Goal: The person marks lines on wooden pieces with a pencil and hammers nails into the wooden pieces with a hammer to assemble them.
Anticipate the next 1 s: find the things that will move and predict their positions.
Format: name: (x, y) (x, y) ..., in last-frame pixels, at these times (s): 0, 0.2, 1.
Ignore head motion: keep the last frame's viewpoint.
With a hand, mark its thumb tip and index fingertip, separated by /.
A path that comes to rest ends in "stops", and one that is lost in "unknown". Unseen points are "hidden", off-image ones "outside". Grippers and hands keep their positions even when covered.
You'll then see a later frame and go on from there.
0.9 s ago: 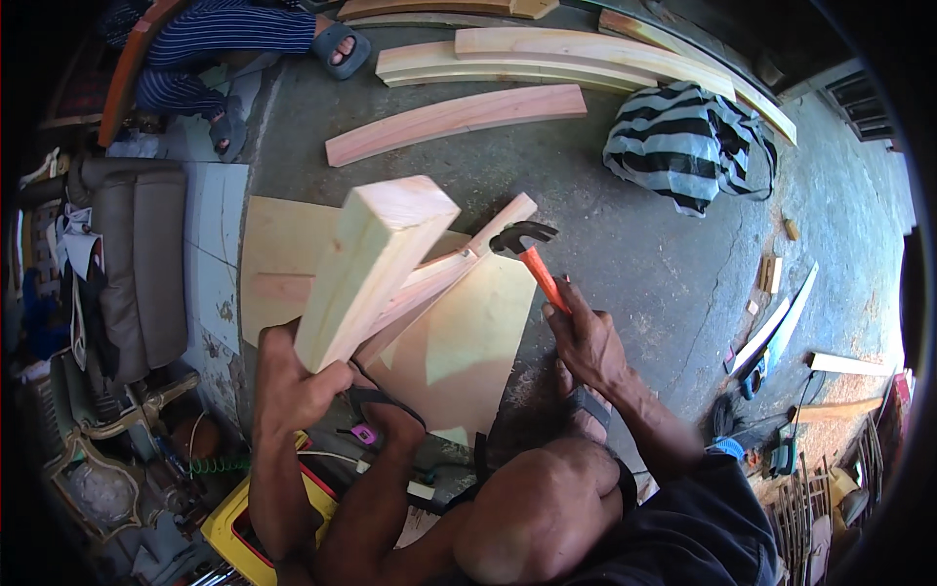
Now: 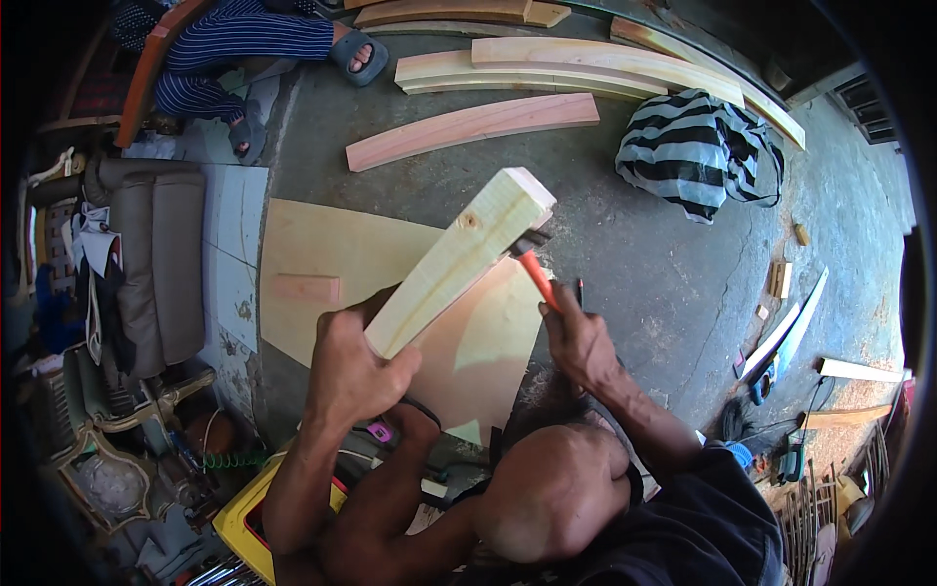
claw hammer with orange handle: (534, 268) (565, 269) (531, 265)
left hand: (401, 345)/(409, 305) (392, 352)/(401, 313) (385, 358)/(398, 328)

